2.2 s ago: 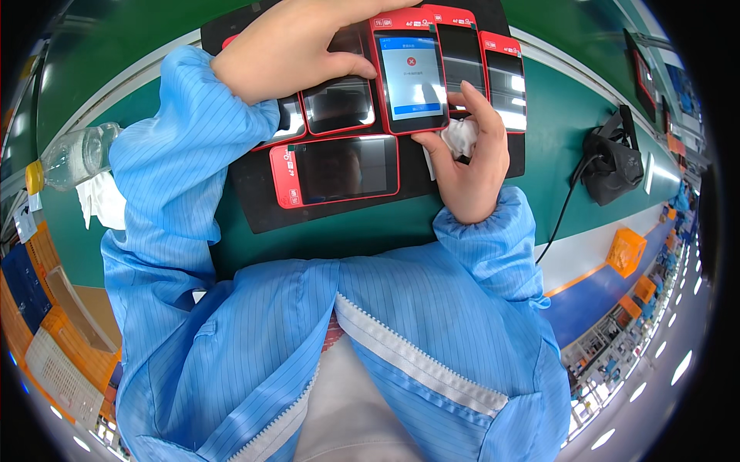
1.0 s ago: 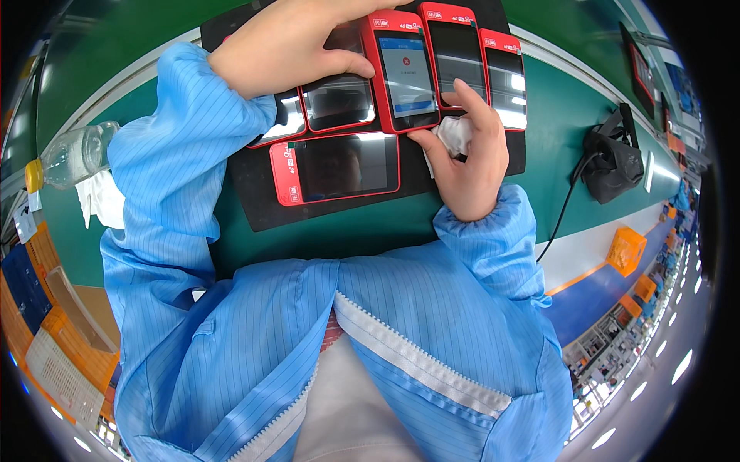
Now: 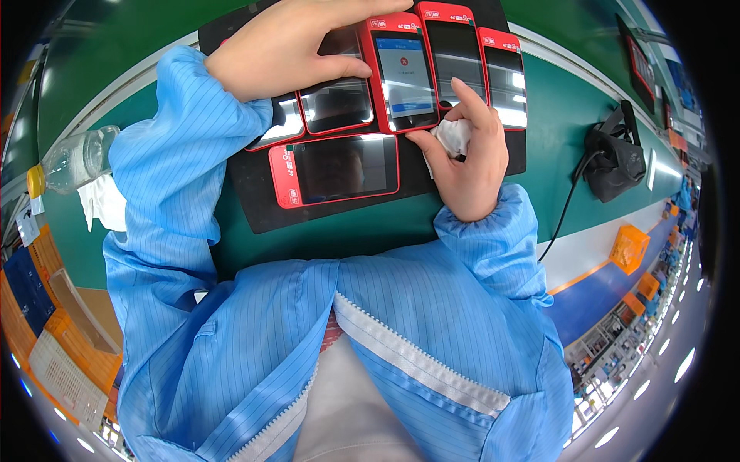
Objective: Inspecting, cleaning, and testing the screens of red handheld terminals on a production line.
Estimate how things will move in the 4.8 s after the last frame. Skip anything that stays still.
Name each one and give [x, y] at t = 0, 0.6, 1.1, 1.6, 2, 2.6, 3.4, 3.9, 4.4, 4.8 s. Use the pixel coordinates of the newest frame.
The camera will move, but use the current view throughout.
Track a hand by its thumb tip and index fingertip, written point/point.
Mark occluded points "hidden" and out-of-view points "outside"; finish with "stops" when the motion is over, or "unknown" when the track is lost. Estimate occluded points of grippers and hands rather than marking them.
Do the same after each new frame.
red handheld terminal: [276, 115] [276, 115] [276, 115] [276, 115] [276, 115] [261, 97] [240, 72] [227, 95] stops
red handheld terminal: [334, 170] [334, 170] [334, 170] [334, 170] [334, 170] [334, 170] [334, 170] [335, 166] [319, 185] [316, 177]
crumpled white wiping cloth: [452, 139] [454, 140] [453, 138] [455, 138] [458, 170] [404, 110] [402, 222] [402, 219] [394, 237] [456, 169]
left hand: [373, 81]/[428, 0] [368, 74]/[409, 3] [368, 74]/[409, 4] [371, 72]/[411, 1] [235, 62]/outside [256, 134]/[276, 16] [267, 122]/[250, 35] [275, 172]/[224, 51] [279, 202]/[254, 140] [273, 203]/[243, 135]
right hand: [410, 135]/[451, 82] [411, 136]/[453, 83] [411, 135]/[452, 82] [413, 134]/[453, 81] [433, 142]/[458, 97] [353, 93]/[293, 12] [383, 202]/[387, 141] [380, 196]/[377, 135] [360, 188]/[369, 129] [432, 131]/[440, 56]

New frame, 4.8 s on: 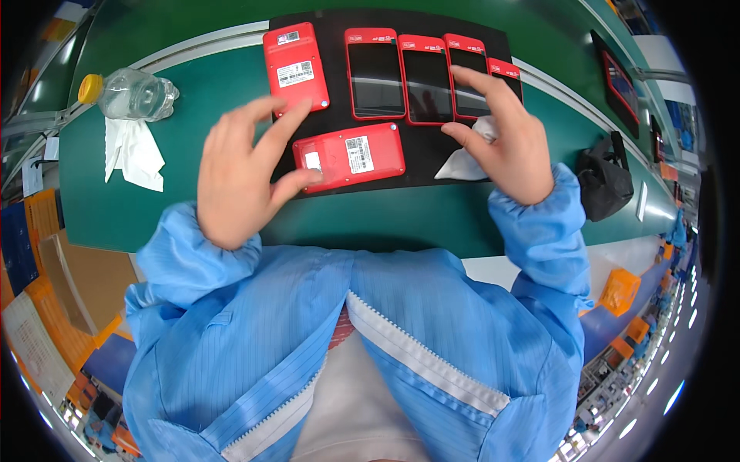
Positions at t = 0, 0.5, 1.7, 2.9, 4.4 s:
red handheld terminal: [375, 74] [381, 81] [345, 64] [366, 68] [366, 68]
crumpled white wiping cloth: [466, 159] [463, 150] [491, 142] [480, 130] [529, 121]
left hand: [309, 173]/[304, 104] [362, 124]/[387, 27] [319, 113]/[328, 24] [266, 48]/[276, 26] [305, 193]/[313, 115]
right hand: [449, 130]/[460, 71] [433, 133]/[393, 35] [478, 134]/[488, 36] [484, 130]/[492, 75] [501, 131]/[518, 65]

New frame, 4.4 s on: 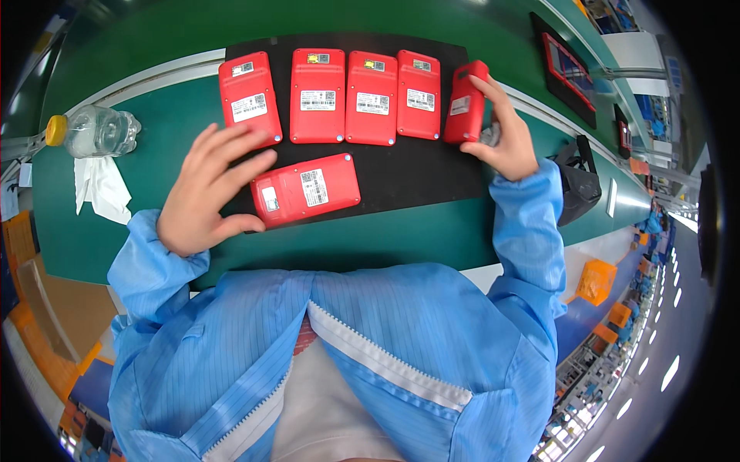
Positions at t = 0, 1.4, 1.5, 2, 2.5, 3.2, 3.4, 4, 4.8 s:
red handheld terminal: [250, 100] [263, 105] [263, 106] [265, 108] [265, 105] [259, 112] [256, 113] [257, 114] [262, 113]
red handheld terminal: [318, 96] [321, 99] [322, 99] [323, 101] [324, 100] [319, 107] stops
red handheld terminal: [371, 98] [373, 107] [376, 107] [379, 109] [380, 108] [375, 114] stops
red handheld terminal: [419, 95] [422, 107] [427, 109] [429, 110] [433, 110] [428, 115] [430, 116] [429, 121] [425, 116]
red handheld terminal: [466, 104] [464, 121] [468, 123] [465, 127] [470, 129] [468, 133] [470, 133] [470, 137] [465, 130]
black foam tray: [361, 125] [358, 124] [360, 124] [360, 134] [363, 131] [358, 137] stops
crumpled white wiping cloth: [489, 136] [488, 157] [488, 159] stops
left hand: [264, 226]/[267, 149] [227, 76]/[231, 52] [224, 78]/[229, 53] [223, 90]/[226, 62] [283, 215]/[242, 128] [216, 107]/[221, 77] [213, 108]/[214, 79] unknown
right hand: [460, 148]/[477, 80] [483, 106]/[472, 92] [490, 108]/[480, 92] [488, 118]/[487, 95] [487, 119]/[487, 93] [486, 122]/[487, 94] [489, 123]/[489, 96] [492, 119]/[488, 96] [489, 117]/[482, 97]

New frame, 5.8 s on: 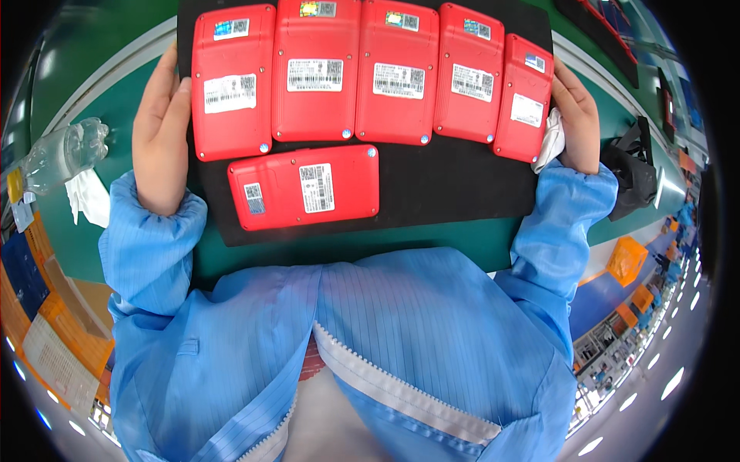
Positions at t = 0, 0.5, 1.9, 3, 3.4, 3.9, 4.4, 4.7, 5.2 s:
red handheld terminal: [231, 81] [227, 81] [243, 41] [220, 39] [253, 80] [228, 103] [212, 107] [181, 67] [130, 6]
red handheld terminal: [314, 66] [312, 73] [319, 68] [321, 69] [333, 61] [323, 77] [299, 76] [257, 38] outside
red handheld terminal: [398, 70] [398, 85] [392, 64] [391, 63] [407, 63] [435, 83] [406, 73] [349, 31] outside
red handheld terminal: [469, 73] [472, 89] [461, 72] [460, 72] [468, 75] [522, 104] [500, 88] [447, 44] outside
red handheld terminal: [524, 99] [537, 200] [529, 104] [538, 107] [561, 120] [661, 218] [643, 166] hidden hidden
red handheld terminal: [305, 187] [301, 186] [305, 198] [299, 208] [311, 211] [304, 220] [289, 221] [248, 188] [193, 80]
black foam tray: [370, 106] [376, 122] [382, 103] [385, 102] [406, 106] [439, 132] [415, 118] [343, 79] outside
crumpled white wiping cloth: [550, 140] [550, 143] [541, 137] [536, 137] [535, 140] [538, 143] [535, 145] [519, 140] [509, 12]
left hand: [181, 81]/[185, 48] [182, 71]/[197, 40] [386, 112]/[453, 10] [350, 119]/outside [188, 183]/[161, 121] [188, 194]/[186, 118] [189, 180]/[178, 127] [163, 142]/[168, 103] [131, 63]/[136, 41]
right hand: [552, 74]/[536, 52] [549, 68]/[538, 52] [542, 64]/[530, 43] [536, 67]/[527, 42] [542, 74]/[538, 42] [548, 79]/[544, 44] [547, 80]/[544, 41] [523, 71]/[517, 49] outside

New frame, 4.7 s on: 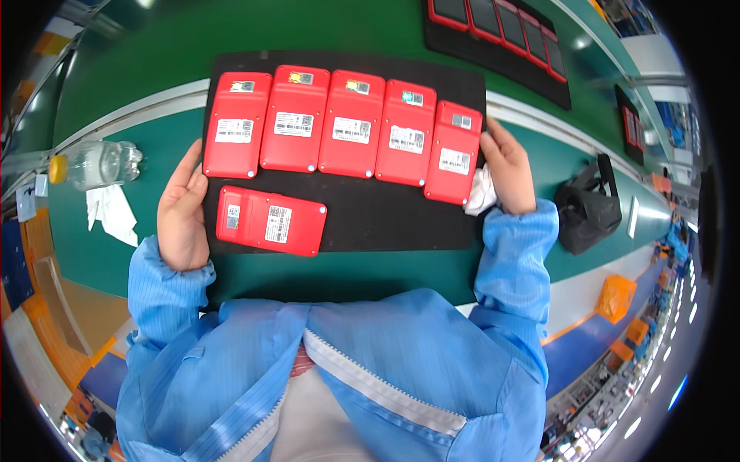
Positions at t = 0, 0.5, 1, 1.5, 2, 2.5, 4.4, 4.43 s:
red handheld terminal: [236, 125] [190, 57] [195, 2] [135, 4] [135, 4] [135, 4] [134, 11] [136, 11]
red handheld terminal: [295, 118] [239, 37] outside outside outside outside outside outside
red handheld terminal: [351, 124] [293, 26] outside outside outside outside outside outside
red handheld terminal: [406, 132] [354, 19] outside outside outside outside outside outside
red handheld terminal: [453, 152] outside outside outside outside outside outside outside
red handheld terminal: [272, 221] [235, 134] [224, 42] [143, 41] stops
black foam tray: [347, 152] [299, 61] [270, 3] [235, 4] outside outside [207, 7] [209, 7]
crumpled white wiping cloth: [480, 191] [472, 84] [409, 13] [406, 22] [404, 35] [486, 138] [348, 43] [348, 44]
black foam tray: [499, 44] [499, 44] [499, 44] [499, 44] [499, 44] [465, 12] [404, 138] [404, 138]
bunch of five red handheld terminals: [506, 25] [506, 25] [506, 25] [506, 25] [506, 25] [470, 5] [393, 151] [393, 151]
left hand: [200, 177]/[202, 146] [175, 103]/[177, 83] [177, 32]/[169, 24] [250, 84]/[243, 62] [237, 61]/[220, 32] [394, 28]/[379, 27] [123, 85]/[123, 56] [125, 83]/[125, 55]
right hand: [481, 134]/[479, 115] [450, 36]/[442, 15] outside [397, 34]/[406, 10] [322, 32]/[326, 8] [508, 120]/[514, 93] [312, 2]/outside [312, 2]/outside

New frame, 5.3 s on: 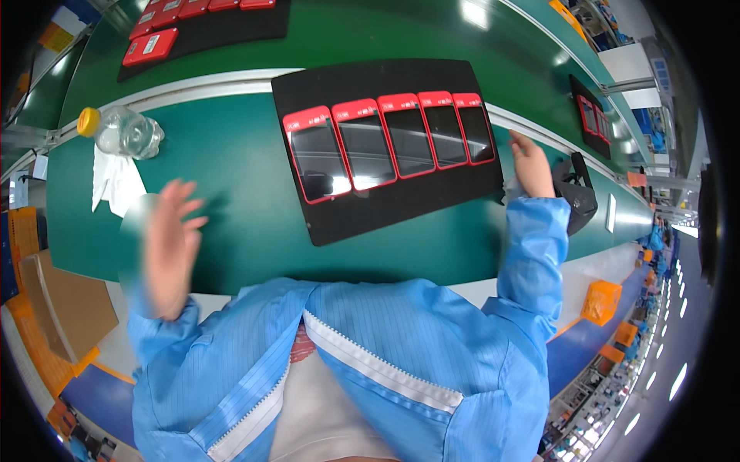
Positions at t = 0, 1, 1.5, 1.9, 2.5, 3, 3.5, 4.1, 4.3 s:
crumpled white wiping cloth: [509, 191] hidden hidden [456, 203] [395, 204] [412, 194] [394, 182] [411, 169] [417, 165]
black foam tray: [391, 147] [377, 162] stops
bunch of five red handheld terminals: [402, 136] [371, 160] [354, 165] [326, 147] [321, 137] [335, 134] [367, 129] [369, 158] [350, 149]
left hand: [192, 232]/[176, 179] [271, 202]/[300, 98] [315, 196]/[291, 101] [320, 170]/[297, 113] [341, 148]/[346, 129] [346, 148]/[355, 124] [368, 191]/[345, 76] [379, 210]/[362, 94] [362, 197]/[344, 82]
right hand: [512, 143]/[510, 130] [462, 226]/[452, 135] [422, 218]/[420, 128] [401, 159]/[415, 139] [384, 137]/[381, 140] [403, 124]/[385, 112] [430, 106]/[390, 86] [421, 128]/[397, 99] [442, 115]/[413, 101]

